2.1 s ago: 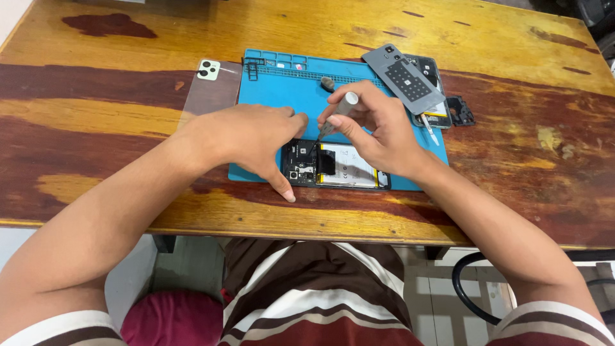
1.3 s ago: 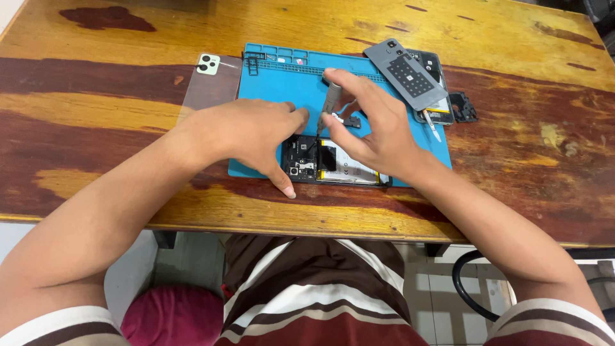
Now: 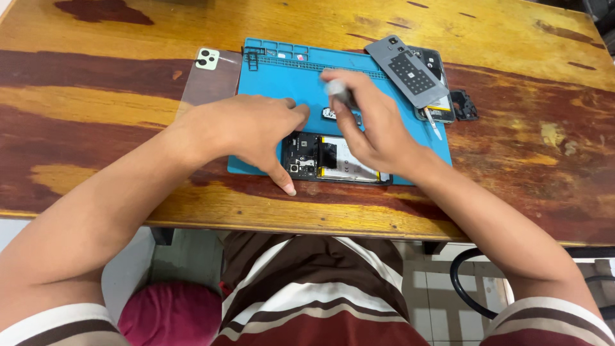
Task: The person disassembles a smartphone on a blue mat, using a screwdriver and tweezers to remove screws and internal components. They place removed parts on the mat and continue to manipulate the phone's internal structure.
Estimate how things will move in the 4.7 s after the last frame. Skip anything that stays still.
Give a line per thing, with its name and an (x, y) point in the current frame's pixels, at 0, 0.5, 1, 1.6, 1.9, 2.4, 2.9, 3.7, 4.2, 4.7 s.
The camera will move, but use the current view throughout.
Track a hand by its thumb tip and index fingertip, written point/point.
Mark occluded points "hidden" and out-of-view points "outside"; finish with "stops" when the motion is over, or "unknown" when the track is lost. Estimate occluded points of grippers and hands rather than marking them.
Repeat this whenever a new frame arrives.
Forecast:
silver precision screwdriver: (339, 93) (324, 139) (316, 145) (314, 134) (323, 117) (338, 104) (342, 116) (342, 131) (336, 131) (331, 144)
right hand: (334, 104)/(326, 76) (333, 144)/(320, 134) (331, 147)/(324, 135) (325, 139)/(324, 131) (334, 130)/(332, 121) (340, 115)/(344, 107) (342, 121)/(335, 111) (333, 143)/(346, 139) (329, 148)/(328, 109) (328, 161)/(320, 125)

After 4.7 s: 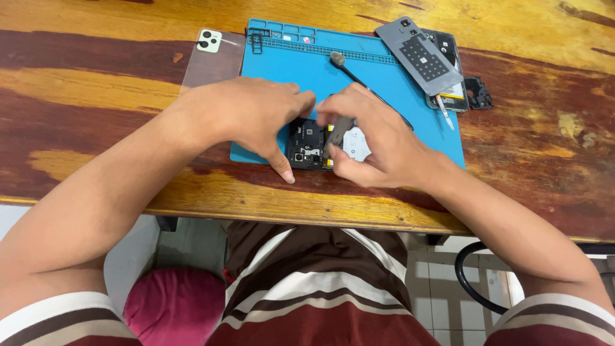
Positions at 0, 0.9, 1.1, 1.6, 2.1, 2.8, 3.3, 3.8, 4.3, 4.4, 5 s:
silver precision screwdriver: (337, 133) (329, 134) (330, 133) (314, 165) (306, 164) (301, 178) (349, 110) (363, 92) (366, 94) (368, 93) (372, 94)
right hand: (334, 150)/(326, 113) (315, 153)/(324, 101) (318, 149)/(326, 104) (309, 171)/(298, 154) (309, 170)/(295, 156) (301, 173)/(306, 160) (340, 117)/(335, 99) (354, 100)/(354, 90) (353, 104)/(350, 96) (357, 103)/(352, 95) (356, 103)/(355, 91)

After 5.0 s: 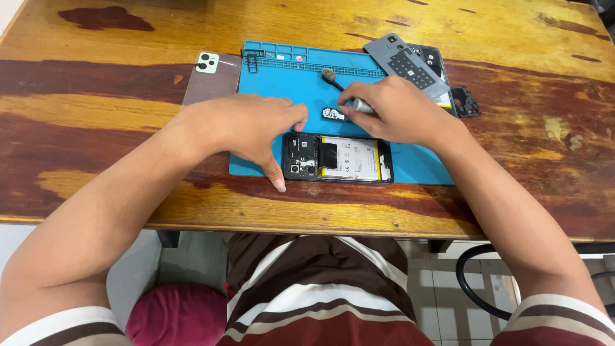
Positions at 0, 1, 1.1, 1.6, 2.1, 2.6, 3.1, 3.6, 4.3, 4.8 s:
silver precision screwdriver: (361, 106) (338, 173) (344, 170) (360, 137) (361, 153) (356, 154) (356, 153) (335, 137) (326, 149) (361, 118)
left hand: (276, 190)/(294, 127) (277, 190)/(294, 128) (287, 193)/(292, 129) (296, 193)/(290, 132) (305, 189)/(297, 125) (307, 187)/(299, 125) (306, 188)/(299, 124) (307, 189)/(301, 125) (303, 188)/(297, 143) (306, 189)/(300, 124)
right hand: (347, 115)/(345, 104) (328, 192)/(327, 181) (323, 190)/(334, 175) (348, 142)/(339, 134) (339, 158)/(343, 154) (332, 163)/(338, 157) (333, 164)/(338, 158) (314, 158)/(323, 117) (325, 161)/(300, 115) (345, 121)/(343, 83)

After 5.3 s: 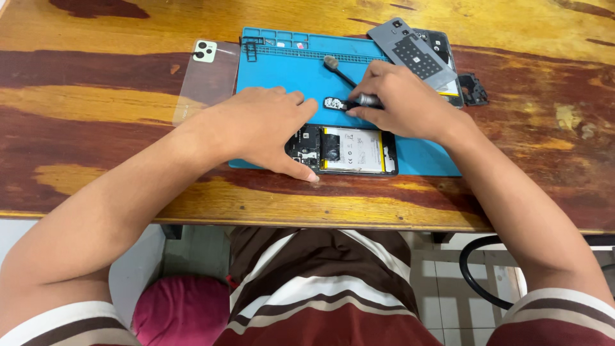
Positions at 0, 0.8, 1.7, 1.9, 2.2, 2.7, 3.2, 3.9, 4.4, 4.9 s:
silver precision screwdriver: (368, 100) (362, 140) (374, 91) (373, 91) (368, 124) (357, 145) (384, 94) (388, 74) (390, 86) hidden
opened black smartphone with exposed battery: (340, 150) (339, 149) (340, 149) (340, 150) (341, 149) (341, 143) (342, 111) (355, 102) (349, 118) (327, 142)
small black and silver speaker module: (341, 105) (328, 157) (345, 101) (343, 99) (349, 103) stops
left hand: (308, 182)/(299, 115) (307, 186)/(299, 116) (303, 187)/(299, 115) (304, 186)/(299, 116) (304, 184)/(296, 117) (310, 166)/(289, 127) (321, 97)/(276, 117) (339, 113)/(341, 58) (326, 101)/(324, 62) (313, 73)/(307, 84)
right hand: (354, 117)/(352, 99) (342, 170)/(352, 155) (358, 101)/(359, 95) (354, 102)/(352, 92) (353, 182)/(337, 132) (358, 167)/(344, 139) (359, 109)/(366, 94) (359, 74)/(365, 106) (356, 95)/(368, 105) (335, 151)/(359, 141)

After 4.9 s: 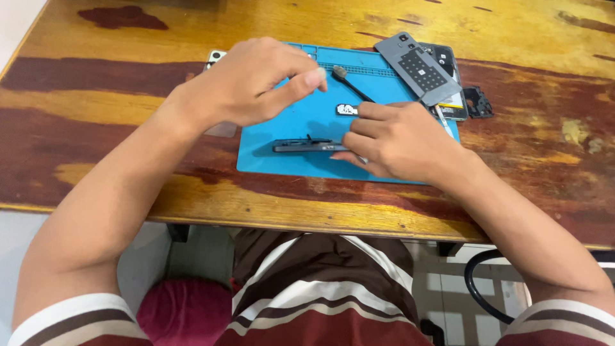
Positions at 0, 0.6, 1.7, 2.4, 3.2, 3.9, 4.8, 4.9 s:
silver precision screwdriver: hidden hidden (329, 109) (349, 96) (415, 105) (471, 55) stops
small black and silver speaker module: (350, 111) (350, 111) (304, 108) (321, 103) (326, 102) stops
left hand: (317, 80)/(313, 90) (308, 99)/(295, 94) (277, 96)/(287, 92) (309, 120)/(312, 96) (299, 181)/(310, 126) (282, 71)/(249, 51) (263, 60)/(270, 41) (262, 65)/(271, 47)
right hand: (339, 156)/(363, 146) (326, 194)/(340, 164) (326, 117)/(320, 111) (331, 103)/(331, 95) (390, 124)/(398, 101) (455, 50)/(457, 50) stops

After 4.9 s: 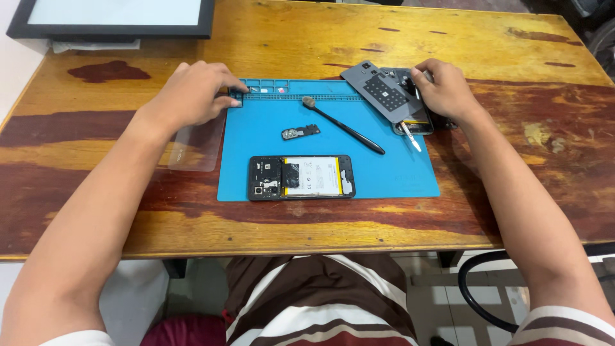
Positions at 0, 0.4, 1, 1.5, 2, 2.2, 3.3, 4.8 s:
silver precision screwdriver: (427, 76) (427, 77) (428, 78) (426, 77) (426, 80) (426, 80) (425, 79) (387, 96)
black SIM card tray: (236, 99) (238, 97) (250, 97) (244, 89) (245, 93) (243, 90) (242, 92) (297, 105)
left hand: (236, 106)/(243, 89) (241, 105)/(237, 88) (244, 104)/(256, 86) (236, 90)/(238, 84) (238, 97)/(234, 91) (237, 88)/(232, 82) (243, 101)/(239, 85) (297, 111)/(299, 107)
right hand: (413, 72)/(417, 74) (412, 74)/(418, 76) (412, 74)/(417, 74) (411, 75)/(414, 73) (410, 77)/(413, 76) (410, 79)/(413, 76) (409, 79)/(412, 76) (359, 91)/(360, 83)

